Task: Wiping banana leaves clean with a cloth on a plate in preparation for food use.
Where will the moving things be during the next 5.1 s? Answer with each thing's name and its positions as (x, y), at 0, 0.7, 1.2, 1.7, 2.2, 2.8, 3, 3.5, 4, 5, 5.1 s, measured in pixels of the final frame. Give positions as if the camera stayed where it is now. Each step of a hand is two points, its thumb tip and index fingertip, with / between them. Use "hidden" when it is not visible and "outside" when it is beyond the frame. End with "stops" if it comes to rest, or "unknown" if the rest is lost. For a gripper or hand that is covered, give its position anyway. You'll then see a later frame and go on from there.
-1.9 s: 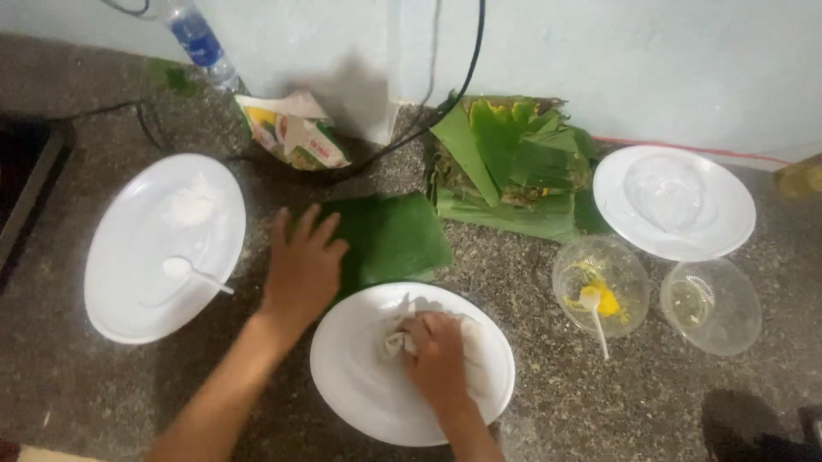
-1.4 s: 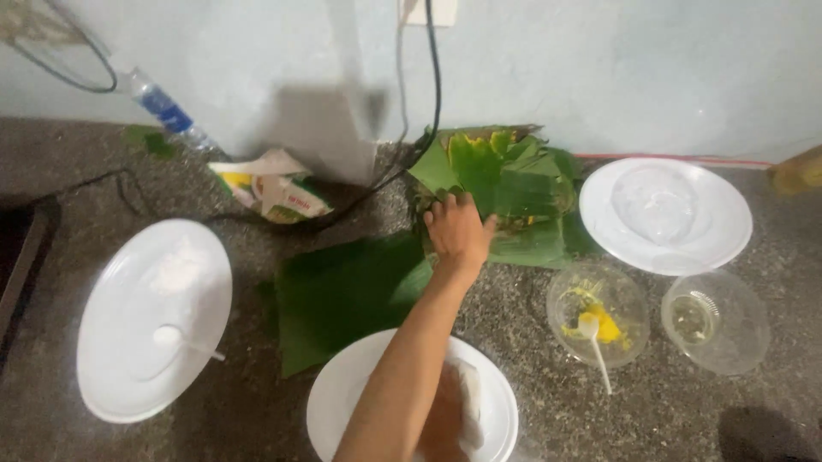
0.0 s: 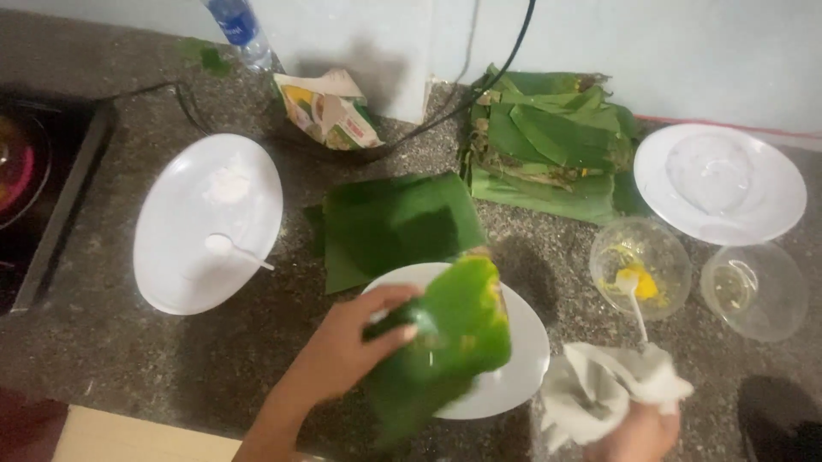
white wiping cloth: (606, 389) (415, 348) (490, 329) (502, 324) (479, 342) (466, 326) (402, 324) (498, 305) (471, 307) (611, 365) (604, 364)
broad banana leaf piece with yellowed edge: (439, 346) (453, 331) (431, 345) (438, 342) (435, 341) (427, 332) (461, 332) (441, 341) (434, 342) (446, 290) (442, 320)
left hand: (415, 326)/(425, 290) (394, 392)/(408, 370) (412, 386)/(421, 347) (412, 388)/(425, 348) (414, 356)/(421, 316) (417, 360)/(422, 327) (405, 372)/(417, 343) (422, 365)/(414, 337) (424, 364)/(415, 312) (417, 364)/(437, 353) (389, 385)/(419, 360)
right hand: (630, 367)/(625, 373) (400, 354)/(397, 329) (492, 356)/(496, 322) (518, 333)/(521, 306) (496, 343)/(496, 316) (479, 334)/(484, 313) (416, 322)/(407, 303) (503, 306)/(502, 288) (483, 307)/(478, 286) (662, 352)/(644, 351) (657, 342)/(637, 340)

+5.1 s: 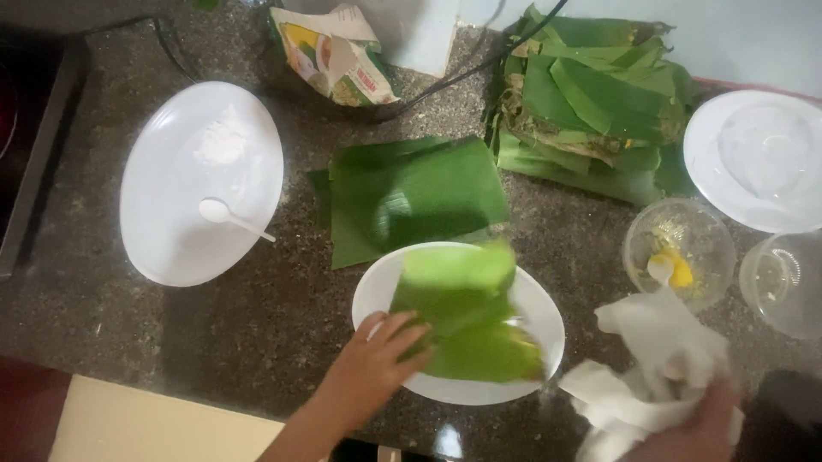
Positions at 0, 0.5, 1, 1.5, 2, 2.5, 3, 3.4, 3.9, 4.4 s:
white wiping cloth: (646, 375) (439, 306) (524, 332) (499, 316) (599, 405) (555, 357) (453, 280) (464, 291) stops
broad banana leaf piece with yellowed edge: (462, 314) (475, 321) (449, 318) (439, 313) (457, 313) (369, 251) (366, 151) (379, 142) (405, 170) (394, 179)
left hand: (399, 373)/(433, 349) (423, 337)/(428, 292) (432, 345)/(428, 292) (432, 344)/(424, 292) (429, 338)/(403, 279) (338, 272)/(296, 243) (339, 221)/(291, 182) (395, 169)/(334, 116) (414, 214)/(420, 201) (561, 93)/(594, 66)
right hand: (715, 358)/(689, 352) (424, 337)/(418, 300) (532, 371)/(540, 335) (503, 349)/(497, 313) (661, 395)/(586, 349) (572, 360)/(592, 346) (433, 309)/(450, 280) (448, 322)/(461, 296) (446, 319)/(462, 294) (444, 327)/(457, 291)

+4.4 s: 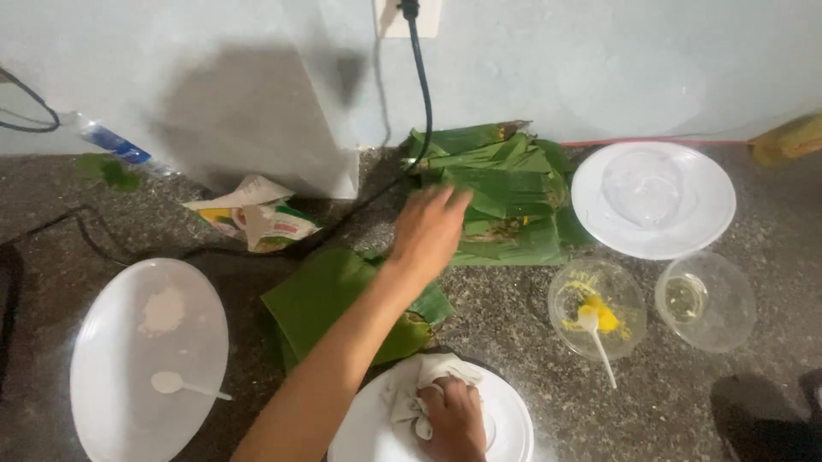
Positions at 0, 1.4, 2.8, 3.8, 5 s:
white wiping cloth: (426, 389) (419, 395) (415, 428) outside outside
narrow banana leaf strip: (501, 193) (380, 353) (399, 426) (427, 434) (442, 407)
left hand: (450, 217)/(469, 192) (342, 376)/(335, 358) (376, 438)/(359, 424) outside/(409, 421) (391, 457)/(402, 442)
right hand: (419, 429)/(421, 392) (415, 418)/(424, 397) (429, 443)/(409, 421) outside/(607, 457) (554, 461)/(542, 443)

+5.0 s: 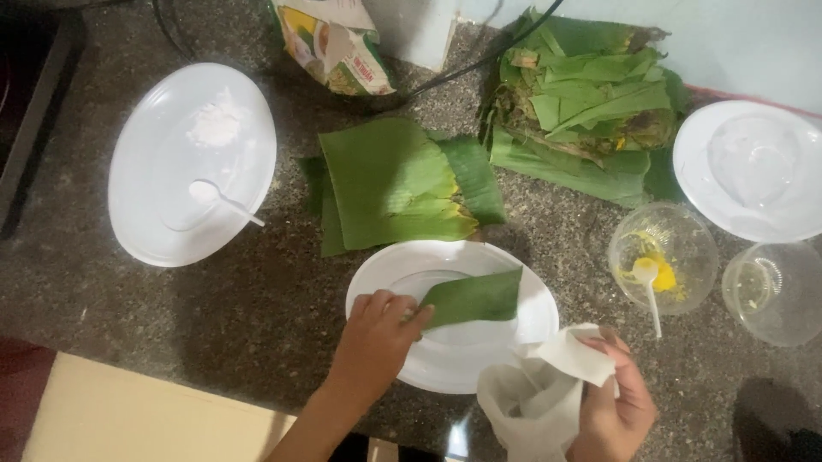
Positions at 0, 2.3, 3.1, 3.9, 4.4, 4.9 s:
white wiping cloth: (542, 391) (552, 391) (605, 385) (480, 288) (430, 287) (597, 340)
narrow banana leaf strip: (470, 298) (446, 327) (458, 305) (450, 311) (476, 306) (471, 302)
left hand: (410, 322)/(427, 310) (431, 300)/(426, 292) (427, 322)/(418, 323) (419, 347)/(421, 301) (400, 350)/(418, 335) (456, 324)/(450, 292)
right hand: (595, 359)/(585, 342) (560, 390)/(551, 345) (625, 388)/(624, 359) (508, 317)/(492, 311) (443, 299)/(435, 282) (618, 354)/(635, 335)

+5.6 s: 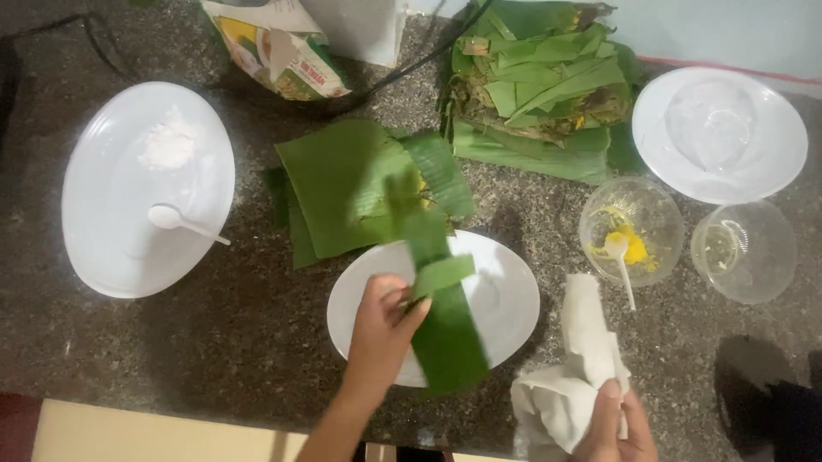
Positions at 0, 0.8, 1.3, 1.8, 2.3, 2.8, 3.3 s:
white wiping cloth: (568, 379) (400, 285) (506, 265) (470, 269) (491, 299) (509, 272) (434, 270)
narrow banana leaf strip: (439, 295) (442, 290) (424, 294) (420, 299) (434, 291) (429, 287) (347, 186)
left hand: (427, 301)/(411, 297) (409, 342)/(414, 307) (411, 343)/(412, 296) (412, 346)/(419, 300) (427, 303)/(414, 275) (411, 298)/(411, 290) (319, 180)/(291, 137)
right hand: (610, 385)/(599, 363) (416, 313)/(411, 293) (511, 281)/(519, 275) (486, 287)/(478, 278) (500, 322)/(506, 302) (520, 303)/(520, 275) (424, 278)/(433, 274)

